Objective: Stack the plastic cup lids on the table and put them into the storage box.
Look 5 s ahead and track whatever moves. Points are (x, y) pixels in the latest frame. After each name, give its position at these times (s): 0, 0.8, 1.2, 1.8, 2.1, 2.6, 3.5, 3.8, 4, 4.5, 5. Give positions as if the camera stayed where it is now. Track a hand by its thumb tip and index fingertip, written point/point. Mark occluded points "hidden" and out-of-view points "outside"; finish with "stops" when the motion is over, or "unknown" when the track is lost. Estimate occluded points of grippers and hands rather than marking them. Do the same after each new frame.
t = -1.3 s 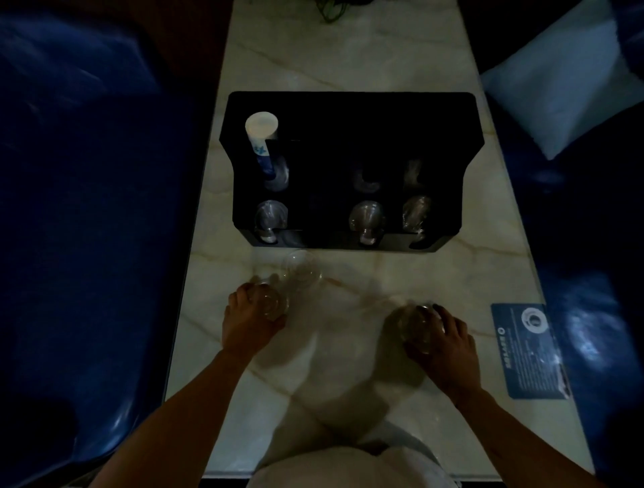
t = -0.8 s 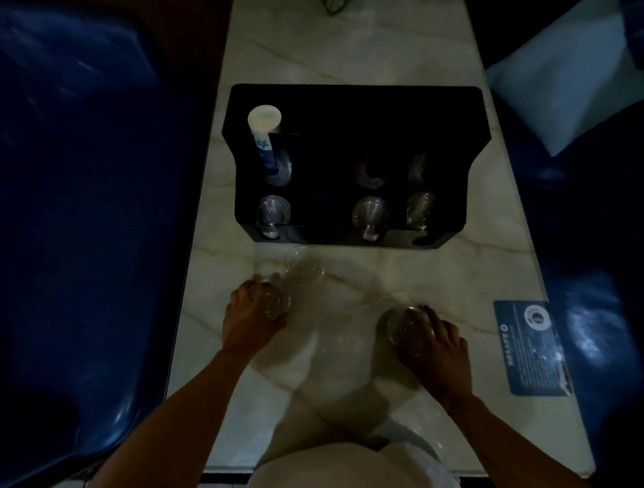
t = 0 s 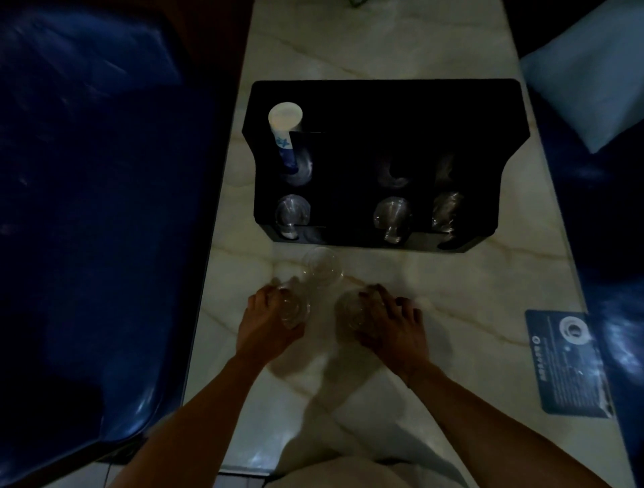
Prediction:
clear plastic cup lid: (292, 307) (357, 308) stops
clear plastic cup lid: (322, 267) (322, 267) (322, 267) (322, 267) (322, 267) (322, 266) (354, 306) stops
left hand: (306, 330)/(283, 294) (360, 328)/(354, 293) (361, 330)/(358, 297) (359, 333)/(354, 296) (341, 295)/(326, 271) (344, 274)/(317, 243) (361, 332)/(355, 298) (365, 335)/(357, 298) (366, 340)/(357, 297) (356, 338)/(359, 300) (355, 331)/(350, 295)
right hand: (356, 334)/(364, 293) (391, 322)/(402, 287) stops

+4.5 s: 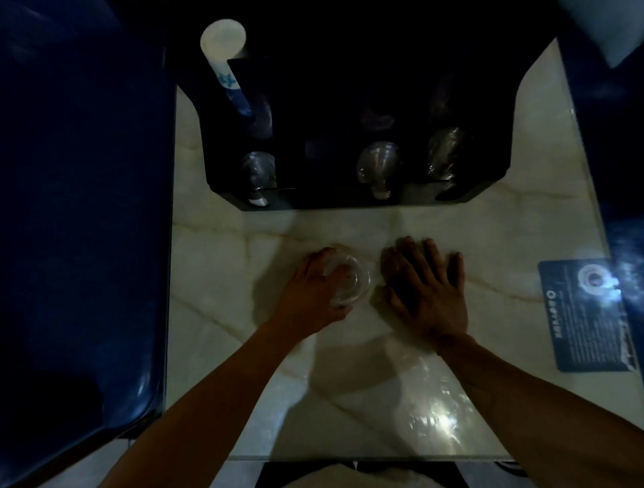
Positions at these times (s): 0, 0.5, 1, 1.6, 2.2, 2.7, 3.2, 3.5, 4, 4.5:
clear plastic cup lid: (345, 279) (343, 276) (289, 241) (239, 154) (252, 170) (253, 176) (252, 171) (252, 168) (253, 168) (232, 170)
clear plastic cup lid: (345, 281) (343, 278) (289, 243) (239, 156) (252, 172) (253, 178) (252, 173) (252, 169) (253, 169) (232, 172)
clear plastic cup lid: (345, 277) (342, 274) (286, 239) (237, 151) (250, 167) (252, 174) (251, 170) (251, 167) (252, 167) (232, 169)
left hand: (347, 311)/(347, 269) (345, 305)/(337, 264) (282, 280)/(286, 227) (236, 194)/(237, 137) (247, 196)/(258, 148) (249, 200)/(267, 149) (256, 199)/(269, 153) (256, 198)/(257, 157) (258, 196)/(261, 147) (227, 217)/(231, 190)
right hand: (388, 288)/(397, 249) (388, 288)/(397, 248) (384, 285)/(398, 246) (323, 273)/(339, 237) (324, 271)/(340, 237) (323, 270)/(340, 236) (321, 269)/(338, 236) (322, 269)/(338, 236) (321, 271)/(337, 237) (328, 270)/(337, 243)

